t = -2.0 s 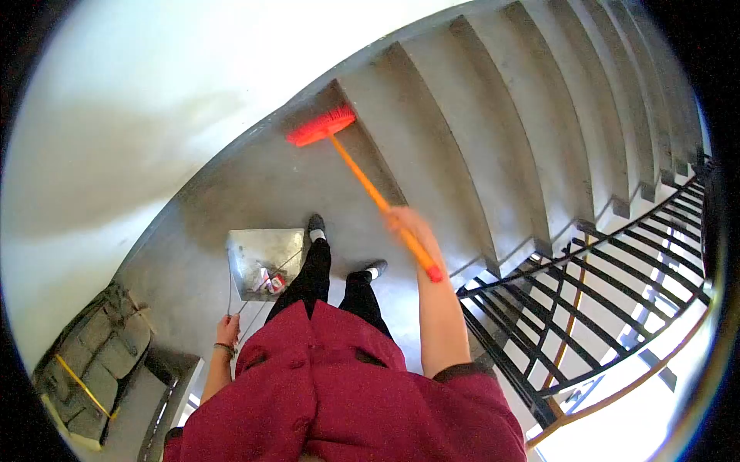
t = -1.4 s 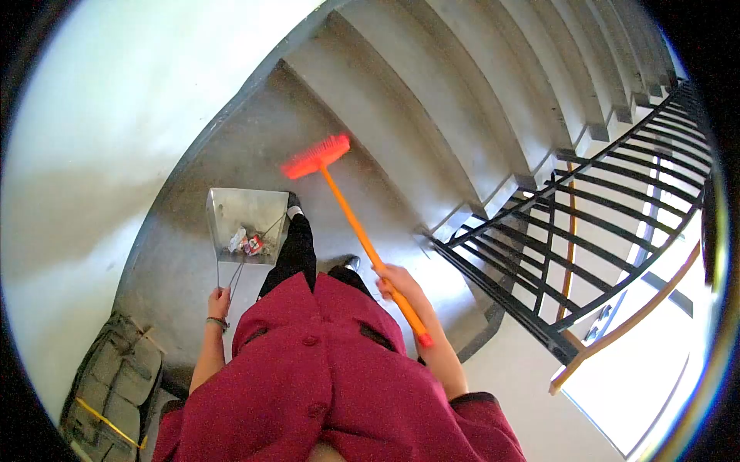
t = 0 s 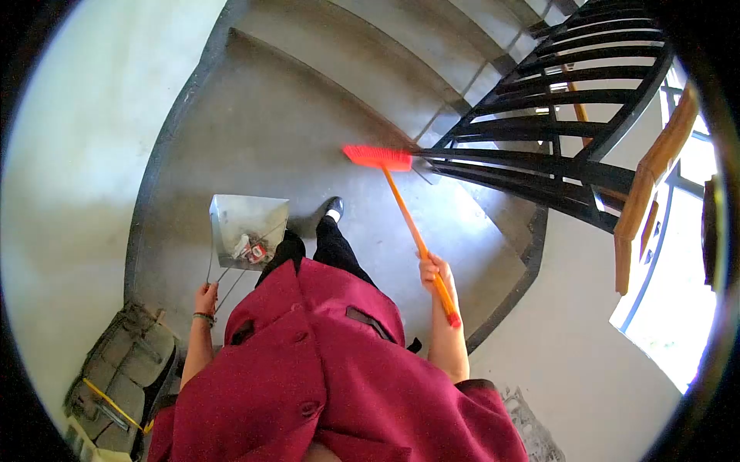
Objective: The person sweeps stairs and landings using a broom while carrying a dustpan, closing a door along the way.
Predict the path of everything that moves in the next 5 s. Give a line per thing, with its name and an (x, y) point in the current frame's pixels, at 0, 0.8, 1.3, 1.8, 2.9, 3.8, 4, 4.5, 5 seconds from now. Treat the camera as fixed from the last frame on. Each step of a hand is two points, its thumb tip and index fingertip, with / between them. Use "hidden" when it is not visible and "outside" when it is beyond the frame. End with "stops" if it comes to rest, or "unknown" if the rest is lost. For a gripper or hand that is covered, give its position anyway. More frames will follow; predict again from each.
red broom with orange handle: (407, 217) (298, 159) (287, 216) (194, 60) (125, 160) (113, 197) (109, 231) (108, 268) (129, 271)
metal dustpan with long wire handle: (247, 233) (208, 235) (194, 251) (180, 243) (182, 266) (180, 275) (170, 283) (172, 297) (180, 310)
left hand: (215, 282)/(214, 291) (187, 290)/(188, 297) (189, 292)/(192, 299) (179, 308)/(181, 315) (199, 311)/(206, 320) (194, 305)/(200, 309) (181, 308)/(185, 310) (183, 314)/(187, 314) (189, 320)/(192, 319)
right hand: (431, 253)/(422, 254) (315, 199)/(318, 210) (325, 259)/(329, 279) (202, 69)/(204, 75) (132, 169)/(133, 170) (115, 198)/(116, 198) (111, 235)/(111, 237) (110, 269)/(113, 269) (138, 272)/(139, 270)

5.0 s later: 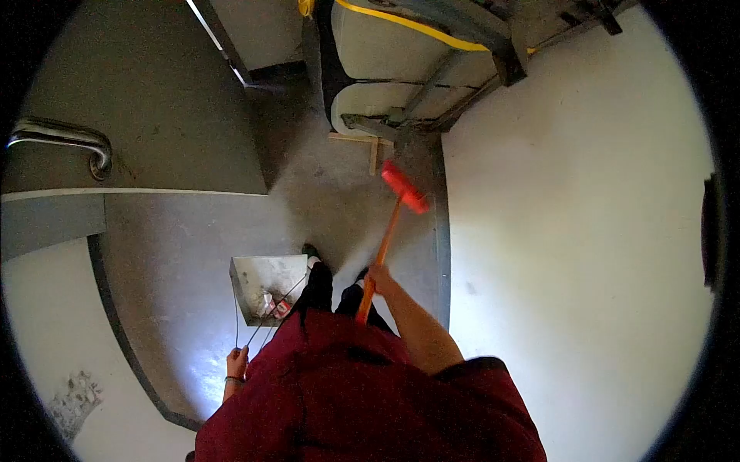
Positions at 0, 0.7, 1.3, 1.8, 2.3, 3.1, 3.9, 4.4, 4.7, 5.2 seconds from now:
red broom with orange handle: (387, 236) (282, 162) (283, 156) (324, 231) (325, 261) (354, 302) (372, 322) (387, 289) (411, 256) (306, 248)
metal dustpan with long wire handle: (268, 291) (250, 295) (239, 299) (249, 303) (253, 310) (266, 314) (276, 315) (273, 314) (281, 305) (268, 307)
left hand: (246, 347)/(246, 354) (250, 361)/(251, 366) (252, 360)/(257, 369) (264, 368)/(269, 374) (251, 364)/(255, 371) (241, 356)/(242, 363) (249, 351)/(247, 356) (257, 341)/(252, 346) (256, 346)/(254, 352) (238, 348)/(237, 354)
right hand: (367, 260)/(367, 267) (320, 198)/(324, 216) (298, 188)/(308, 196) (377, 281)/(392, 295) (360, 312)/(369, 309) (361, 337)/(366, 348) (368, 352)/(370, 360) (388, 349)/(391, 353) (403, 276)/(402, 283) (332, 262)/(335, 270)

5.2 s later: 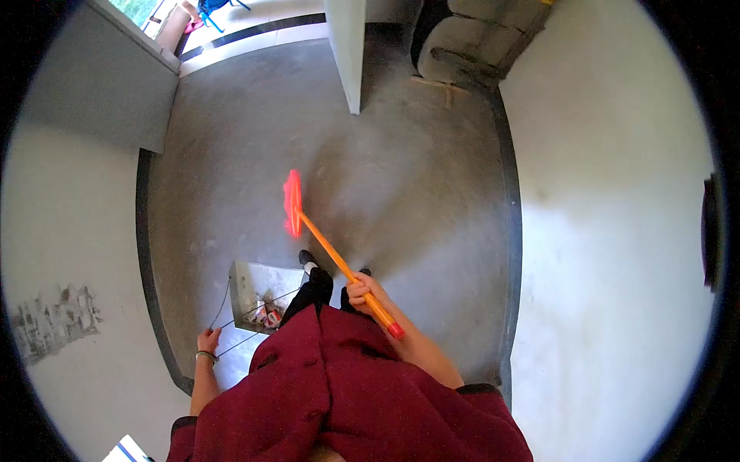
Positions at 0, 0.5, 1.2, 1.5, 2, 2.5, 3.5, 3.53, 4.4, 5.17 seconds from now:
red broom with orange handle: (330, 249) (376, 170) (232, 158) (300, 59) (183, 144) (229, 26) (138, 45) (138, 38) (114, 48) (96, 126)
metal dustpan with long wire handle: (265, 297) (252, 289) (236, 276) (223, 253) (200, 246) (179, 205) (143, 140) (132, 138) (120, 161) (123, 196)
left hand: (218, 330)/(215, 336) (227, 343)/(225, 351) (226, 335)/(227, 345) (206, 333)/(205, 345) (190, 313)/(193, 327) (170, 267)/(172, 280) (111, 200)/(109, 212) (99, 192)/(97, 204) (93, 196)/(92, 207) (98, 226)/(99, 238)
right hand: (354, 273)/(354, 284) (367, 199)/(367, 205) (256, 174)/(260, 192) (303, 81)/(305, 94) (204, 138)/(203, 141) (246, 28)/(250, 34) (152, 28)/(156, 26) (149, 23)/(152, 21) (118, 38)/(117, 38) (93, 130)/(94, 129)

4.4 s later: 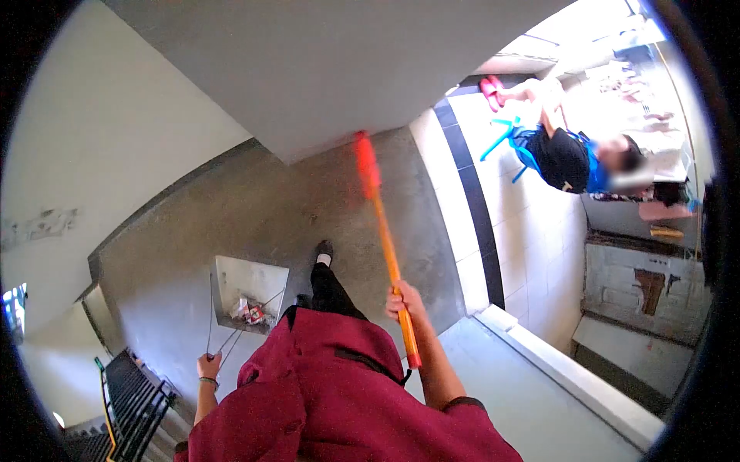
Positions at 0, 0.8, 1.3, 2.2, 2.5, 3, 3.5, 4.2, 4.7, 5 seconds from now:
red broom with orange handle: (386, 240) (261, 269) (241, 289) (182, 238) (177, 242) (188, 249) (215, 266) (214, 238) (278, 138) (353, 97)
metal dustpan with long wire handle: (250, 296) (232, 327) (208, 323) (170, 271) (167, 267) (148, 259) hidden hidden hidden hidden
gray door with metal pull handle: (324, 58) (324, 58) (324, 58) (324, 58) (324, 58) (324, 58) (324, 58) (113, 17) outside (559, 40)
left hand: (220, 356)/(215, 363) (213, 376)/(212, 383) (199, 370)/(201, 376) (148, 319)/(153, 325) (156, 300)/(156, 305) (139, 253)/(141, 251) (98, 86)/(110, 53) unknown
right hand: (399, 282)/(395, 293) (257, 293)/(260, 301) (252, 308)/(255, 319) (194, 270)/(195, 279) (187, 278)/(187, 287) (187, 285)/(191, 290) (215, 293)/(211, 298) (212, 281)/(210, 286) (255, 168)/(251, 173) (307, 141)/(302, 143)

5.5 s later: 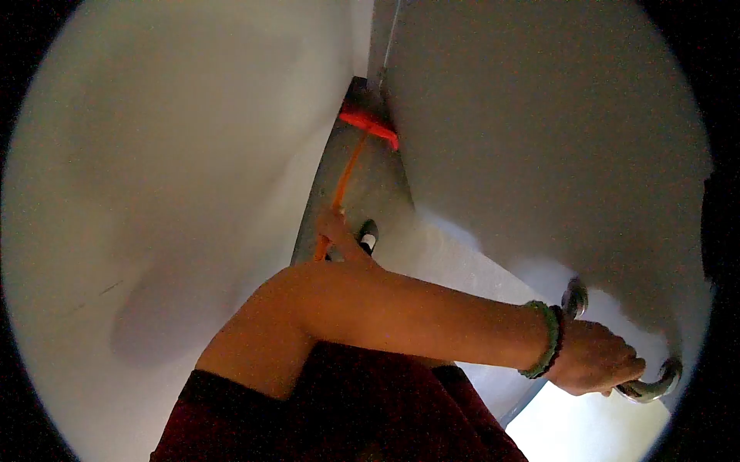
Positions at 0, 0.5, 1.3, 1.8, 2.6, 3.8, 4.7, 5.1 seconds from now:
red broom with orange handle: (345, 180) (365, 321) (394, 331) (408, 332) (409, 326) (389, 365) (378, 367) (379, 368)
metal dustpan with long wire handle: hidden hidden hidden hidden hidden (335, 383) (332, 393) (319, 404)
gray door with metal pull handle: (549, 173) (501, 205) (475, 304) (360, 295) (331, 251) (348, 287) stops
left hand: (608, 395)/(617, 373) (566, 424)/(590, 397) outside/(508, 451) outside (295, 363)/(302, 370) (342, 412)/(336, 411) (323, 434)/(329, 436) (327, 433)/(331, 436)
right hand: (396, 320)/(395, 323) (365, 349)/(367, 344) (418, 368)/(418, 363) (438, 368)/(438, 365) (436, 359)/(438, 357) (422, 382)/(429, 386) (403, 377)/(412, 381) (387, 377)/(393, 383)

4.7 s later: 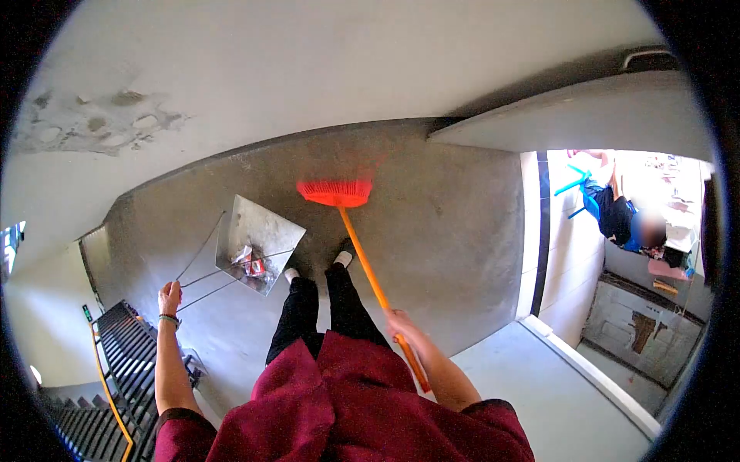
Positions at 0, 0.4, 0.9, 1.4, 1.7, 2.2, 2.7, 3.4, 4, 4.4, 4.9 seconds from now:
red broom with orange handle: (368, 270) (379, 270) (262, 300) (353, 338) (267, 346) (280, 355) (388, 311) (345, 393) (254, 390) (297, 428) (260, 408)
metal dustpan with long wire handle: (257, 245) (213, 240) (198, 259) (190, 281) (186, 291) (186, 292) (202, 290) (229, 321) (227, 356) (192, 341) (197, 357)
left hand: (175, 281)/(179, 294) (172, 287)/(171, 297) (162, 280)/(157, 284) (144, 308)/(139, 312) (135, 310)/(131, 314) (142, 309)/(138, 315) (132, 320)/(128, 324) (152, 337)/(145, 338) (168, 369)/(161, 368) (136, 332)/(130, 330) (138, 346)/(133, 344)
right hand: (388, 309)/(388, 323) (373, 290)/(364, 306) (266, 324)/(264, 334) (338, 342)/(332, 348) (256, 353)/(251, 358) (266, 378)/(261, 382) (360, 336)/(350, 342) (307, 442)/(298, 447) (229, 443)/(224, 439) (251, 447)/(245, 448) (210, 421)/(209, 424)

